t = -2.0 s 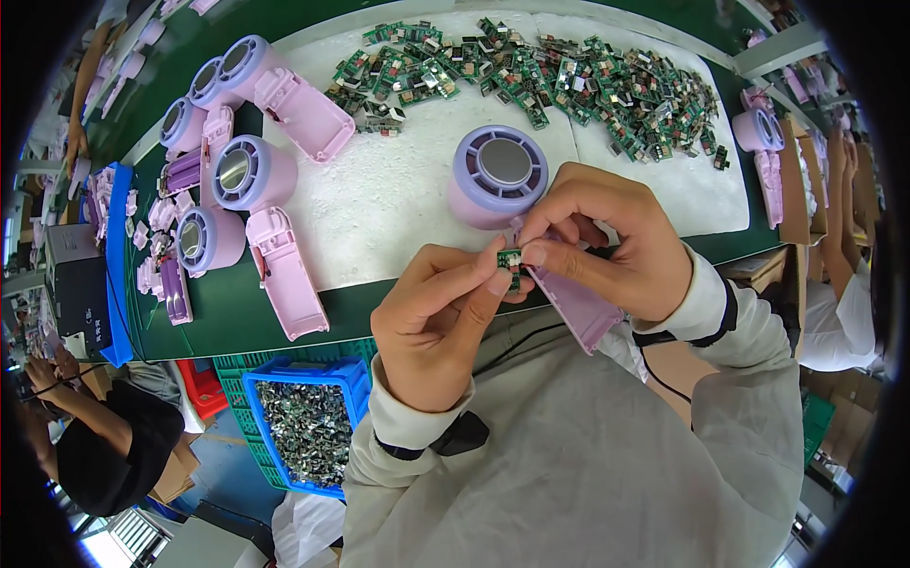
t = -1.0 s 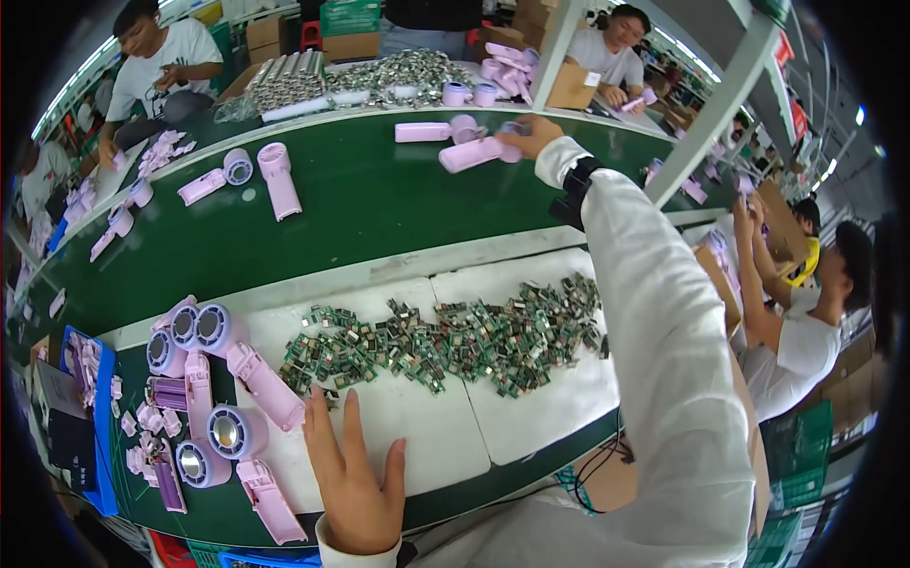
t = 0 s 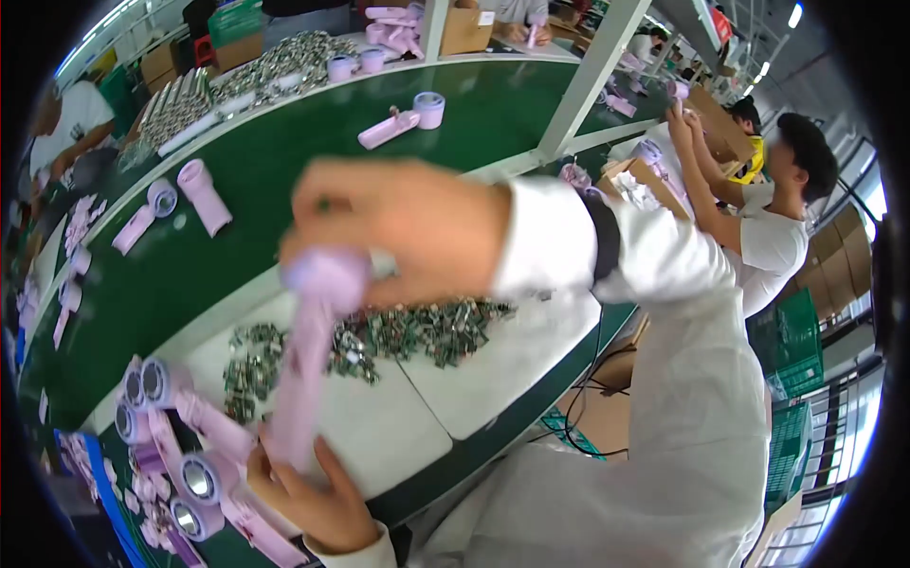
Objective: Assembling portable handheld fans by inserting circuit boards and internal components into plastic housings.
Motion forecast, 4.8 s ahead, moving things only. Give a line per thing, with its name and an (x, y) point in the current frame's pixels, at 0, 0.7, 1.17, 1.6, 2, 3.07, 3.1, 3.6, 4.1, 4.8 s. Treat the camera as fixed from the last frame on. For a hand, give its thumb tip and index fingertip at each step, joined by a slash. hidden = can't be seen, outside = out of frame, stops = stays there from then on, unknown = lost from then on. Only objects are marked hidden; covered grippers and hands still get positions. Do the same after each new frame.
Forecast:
pink handheld fan housing with purple head: (313, 334) (403, 475) (420, 443) (412, 438) (400, 441) (401, 439) (402, 438) (403, 431) (413, 434) (427, 441)
small green circuit board: hidden (308, 432) (336, 442) (403, 497) (426, 508) (372, 485) (373, 486) (375, 487) (388, 476) (413, 482)
left hand: (311, 447)/(263, 428) (331, 449)/(312, 440) (337, 466)/(314, 448) (405, 513)/(392, 493) (437, 512)/(416, 494) (388, 485)/(363, 474) (388, 486)/(363, 475) (395, 486)/(367, 473) (396, 490)/(369, 460) (411, 496)/(398, 474)
right hand: (359, 286)/(301, 254) (447, 408)/(382, 435) (448, 468)/(412, 468) (432, 468)/(402, 465) (438, 461)/(400, 468) (409, 471)/(393, 467) (409, 470)/(393, 465) (412, 467)/(403, 460) (417, 464)/(411, 461) (435, 472)/(420, 463)

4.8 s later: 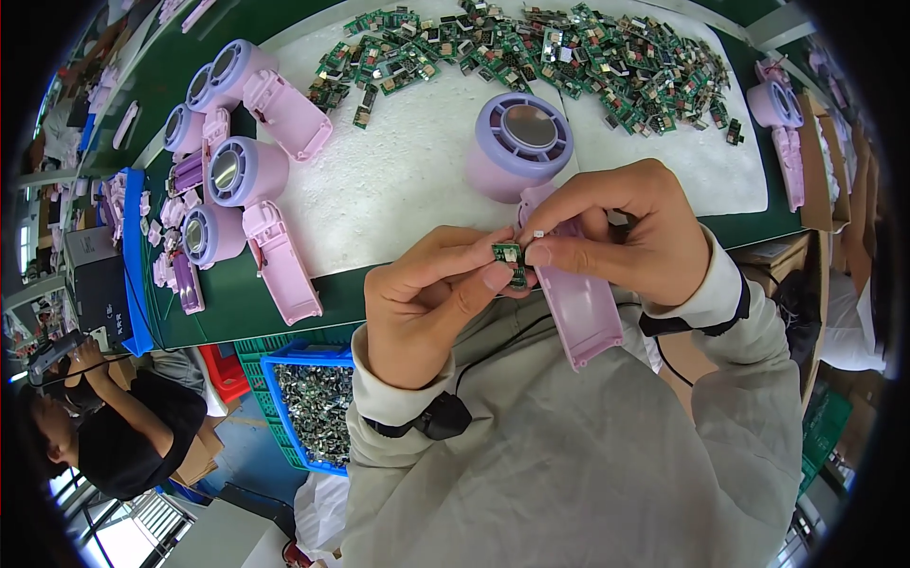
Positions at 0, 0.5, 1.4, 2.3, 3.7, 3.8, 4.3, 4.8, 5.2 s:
pink handheld fan housing with purple head: (547, 216) (551, 196) (547, 187) (552, 193) (556, 217) (555, 217) hidden outside outside
small green circuit board: (509, 258) (511, 237) (526, 227) (526, 230) (538, 243) (536, 245) (507, 14) outside outside
small green circuit board: hidden hidden hidden hidden hidden hidden (392, 126) (438, 192) (450, 186)
left hand: (494, 280)/(498, 236) (502, 267)/(504, 226) (507, 248)/(516, 208) (512, 258)/(523, 217) (512, 271)/(528, 225) (492, 254)/(492, 195) (398, 171)/(393, 144) (438, 236)/(438, 191) (440, 233)/(437, 194)
right hand: (543, 257)/(532, 235) (543, 248)/(533, 222) (566, 235)/(556, 223) (568, 239)/(566, 227) (566, 244)/(559, 232) (572, 233)/(564, 216) outside outside outside

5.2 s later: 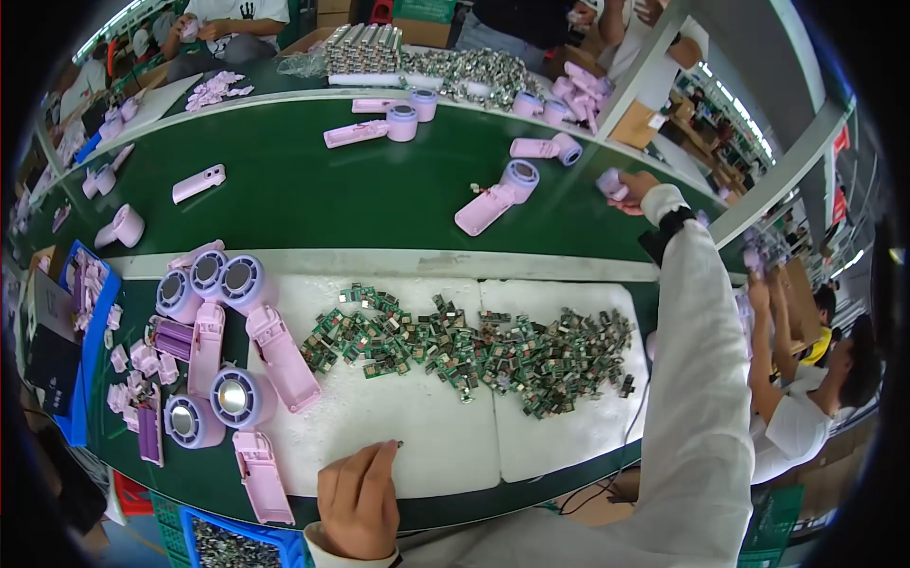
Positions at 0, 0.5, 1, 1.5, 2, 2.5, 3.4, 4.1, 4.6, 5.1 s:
pink handheld fan housing with purple head: (614, 186) (520, 393) (420, 462) (409, 471) (411, 464) (423, 471) (418, 483) (420, 479) (425, 472) (422, 469)
small green circuit board: (397, 444) (355, 453) (396, 502) (409, 534) (371, 468) (403, 483) (389, 481) (386, 486) (389, 471) (401, 477)
left hand: (384, 475)/(388, 453) (362, 478)/(370, 461) (392, 525)/(392, 518) (406, 541)/(404, 526) (366, 489)/(359, 461) (380, 502)/(379, 478) (384, 495)/(382, 472) (380, 494)/(377, 469) (382, 487)/(378, 461) (391, 495)/(389, 469)
right hand: (613, 179)/(613, 183) (581, 439)/(554, 363) (442, 494)/(396, 468) (419, 496)/(397, 481) (413, 483)/(401, 473) (420, 493)/(410, 488) (440, 509)/(412, 507) (431, 520)/(407, 517) (415, 508)/(404, 496) (438, 476)/(426, 473)

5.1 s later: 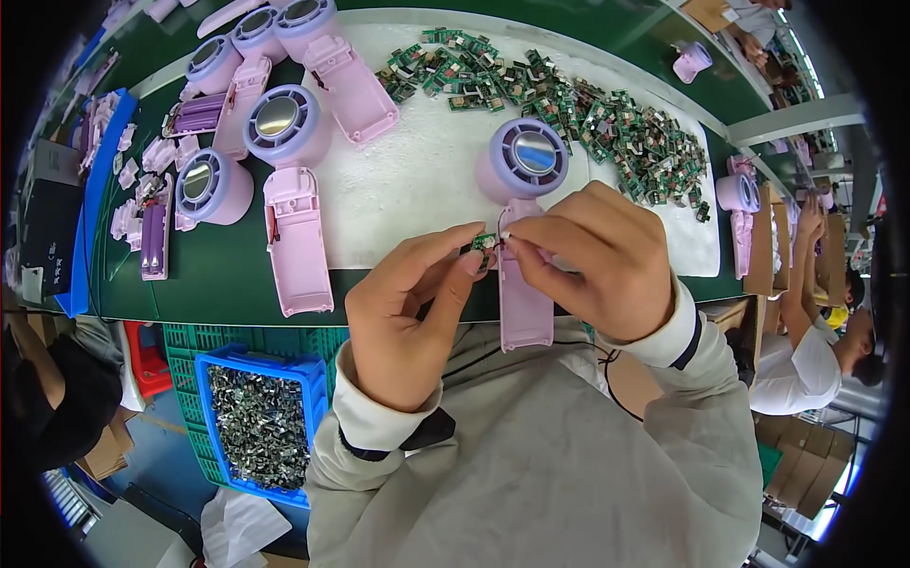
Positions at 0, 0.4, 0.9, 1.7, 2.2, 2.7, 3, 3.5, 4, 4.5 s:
pink handheld fan housing with purple head: (523, 220) (528, 222) (533, 238) (554, 229) outside outside stops
pink handheld fan housing with purple head: (227, 14) (227, 14) (227, 14) (227, 14) (227, 14) (227, 14) outside (686, 121) (548, 239) (530, 222)
small green circuit board: (483, 246) (496, 247) (502, 264) (547, 250) outside outside outside outside outside hidden
left hand: (469, 269)/(474, 229) (471, 268)/(481, 230) (475, 284)/(490, 248) (503, 285)/(521, 227) (404, 122)/(400, 99) (389, 105)/(386, 96) (405, 123)/(402, 111) (373, 116)/(381, 86) (424, 220)/(447, 170) (407, 264)/(429, 231)
right hand: (532, 244)/(526, 228) (535, 244)/(523, 232) (539, 265)/(531, 254) (566, 266)/(569, 245) outside outside outside (600, 70)/(563, 41) (499, 188)/(537, 148) (540, 265)/(516, 222)

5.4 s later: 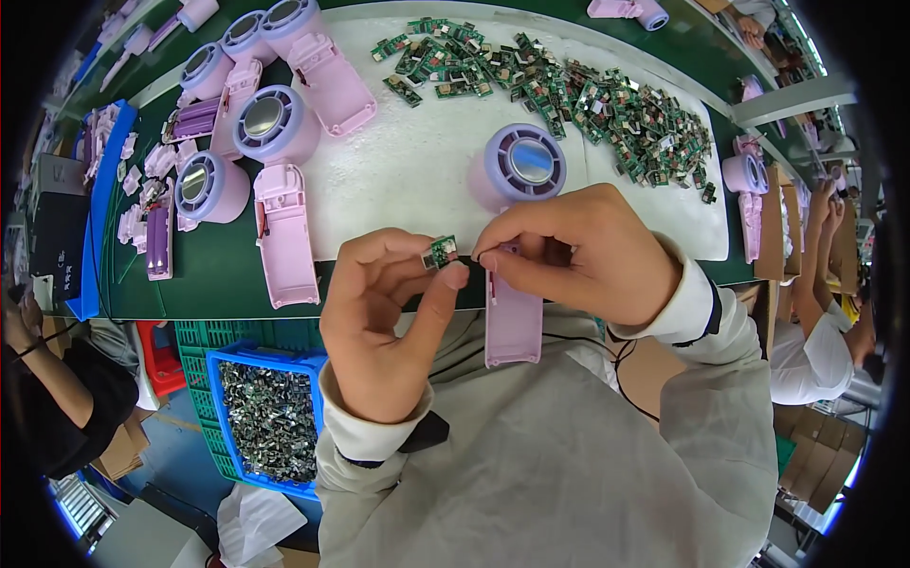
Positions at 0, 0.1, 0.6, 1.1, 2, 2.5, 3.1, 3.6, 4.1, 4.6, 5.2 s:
pink handheld fan housing with purple head: (515, 239) (515, 236) (505, 250) (503, 251) (522, 249) (518, 235) (506, 239) (523, 216) (520, 224) (516, 220) (607, 145)
small green circuit board: (441, 253) (456, 256) (444, 260) (441, 271) (482, 258) (483, 253) (461, 248) (481, 226) (493, 242) (507, 247) (569, 14)
left hand: (453, 279)/(427, 232) (462, 282)/(437, 238) (462, 274)/(437, 241) (456, 283)/(434, 257) (464, 278)/(471, 245) (474, 277)/(482, 245) (455, 267)/(453, 233) (469, 253)/(470, 215) (482, 264)/(485, 224) (474, 274)/(494, 236) (469, 147)/(465, 84)
right hand: (503, 263)/(489, 247) (501, 263)/(489, 249) (484, 282)/(476, 259) (491, 280)/(479, 265) (513, 260)/(505, 241) (514, 261)/(503, 237) (516, 290)/(489, 276) (525, 272)/(513, 254) (532, 246)/(531, 230) (522, 264)/(526, 246) (641, 102)/(603, 89)

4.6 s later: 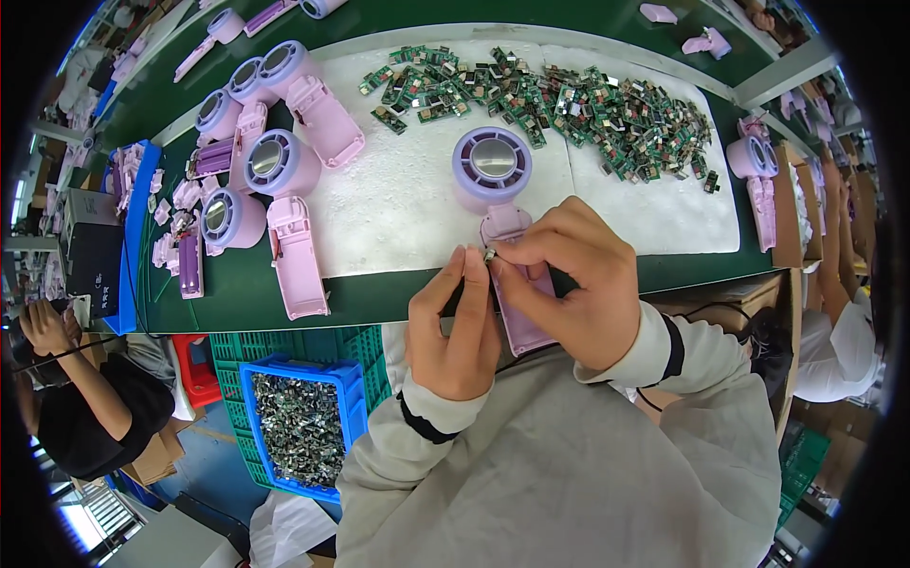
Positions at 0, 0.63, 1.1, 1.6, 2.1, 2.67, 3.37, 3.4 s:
pink handheld fan housing with purple head: (508, 230) (585, 148) outside outside hidden hidden hidden hidden
pink handheld fan housing with purple head: outside outside outside outside outside (477, 196) stops
small green circuit board: (489, 256) (543, 20) outside hidden hidden hidden hidden hidden
small green circuit board: hidden hidden hidden (458, 207) (408, 259) (425, 266) (444, 273) (449, 272)
left hand: (467, 284)/(474, 246) (443, 168)/(429, 112) (424, 170)/(419, 157) (459, 243)/(463, 210) (421, 272)/(404, 237) (455, 290)/(462, 262) (435, 289)/(441, 261) (437, 291)/(442, 262)
right hand: (507, 271)/(505, 254) (599, 98)/(564, 92) outside outside (554, 26)/outside (571, 160)/(506, 149) (730, 289)/(725, 247) (724, 295)/(720, 255)

